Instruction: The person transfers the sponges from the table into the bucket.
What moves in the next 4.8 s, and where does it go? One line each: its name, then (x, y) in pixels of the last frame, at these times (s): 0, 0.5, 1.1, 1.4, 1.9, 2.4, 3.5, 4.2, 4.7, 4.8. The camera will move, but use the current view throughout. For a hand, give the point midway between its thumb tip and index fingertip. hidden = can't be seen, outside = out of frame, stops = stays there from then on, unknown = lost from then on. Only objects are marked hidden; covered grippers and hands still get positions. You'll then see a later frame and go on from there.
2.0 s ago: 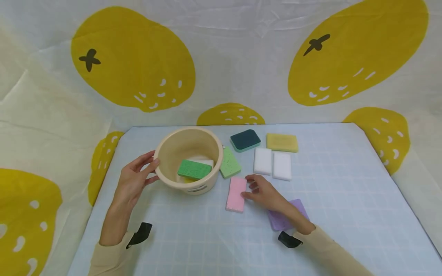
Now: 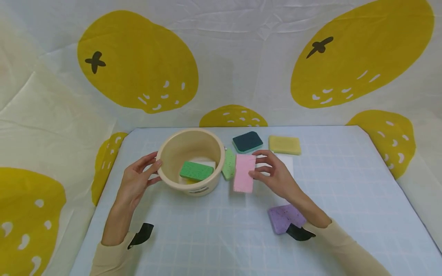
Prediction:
pink sponge: (244, 173) (242, 161) (227, 146) (216, 141) (205, 140) (198, 145) (195, 155) (200, 155) stops
right hand: (250, 165) (248, 153) (233, 135) (221, 130) (206, 129) (194, 134) (189, 148) (194, 146) (206, 146) (209, 147)

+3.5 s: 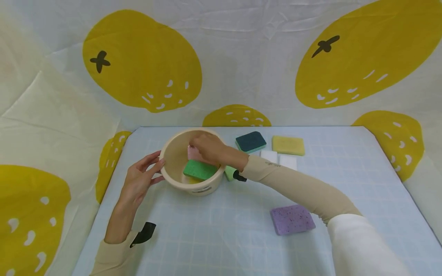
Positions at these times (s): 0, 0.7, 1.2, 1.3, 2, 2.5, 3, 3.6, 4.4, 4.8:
right hand: (192, 147) (197, 146) (209, 146) (212, 147) (241, 158) (257, 171) (270, 184) (281, 201) (284, 216) (284, 215)

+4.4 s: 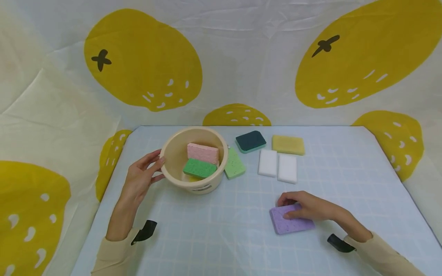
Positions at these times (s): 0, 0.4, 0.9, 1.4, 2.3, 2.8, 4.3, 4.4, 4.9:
purple sponge: (292, 218) (293, 219) (287, 210) (277, 197) (257, 179) (245, 164) (203, 148) (201, 150) (192, 161)
right hand: (283, 215) (283, 214) (283, 205) (279, 192) (262, 172) (249, 154) (206, 137) (203, 139) (191, 151)

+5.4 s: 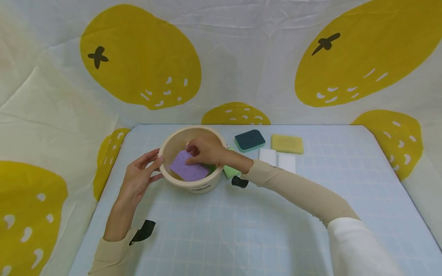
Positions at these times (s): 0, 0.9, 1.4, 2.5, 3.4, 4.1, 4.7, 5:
white sponge: (267, 157) (267, 157) (267, 157) (267, 157) (267, 157) (263, 164) (261, 167) (260, 164)
right hand: (185, 159) (201, 145) (221, 135) (258, 140) (267, 153) (267, 157) (268, 156) (268, 153)

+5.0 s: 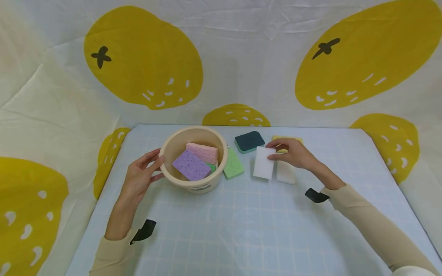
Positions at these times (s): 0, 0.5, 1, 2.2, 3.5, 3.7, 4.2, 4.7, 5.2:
white sponge: (264, 163) (262, 157) (257, 148) (213, 143) (191, 164) stops
right hand: (269, 154) (267, 147) (262, 137) (217, 130) (187, 155) (188, 153) (201, 142) (221, 133) (236, 138)

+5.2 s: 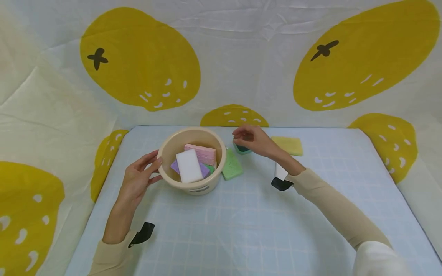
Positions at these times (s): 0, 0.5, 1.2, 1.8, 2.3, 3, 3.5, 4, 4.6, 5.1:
light green sponge: (232, 164) (232, 164) (232, 164) (232, 164) (237, 156) (245, 143) (241, 132) (219, 133) (205, 140) (203, 144)
right hand: (233, 139) (237, 149) (235, 162) (235, 161) (243, 155) (253, 142) (249, 130) (228, 130) (211, 138) (204, 142)

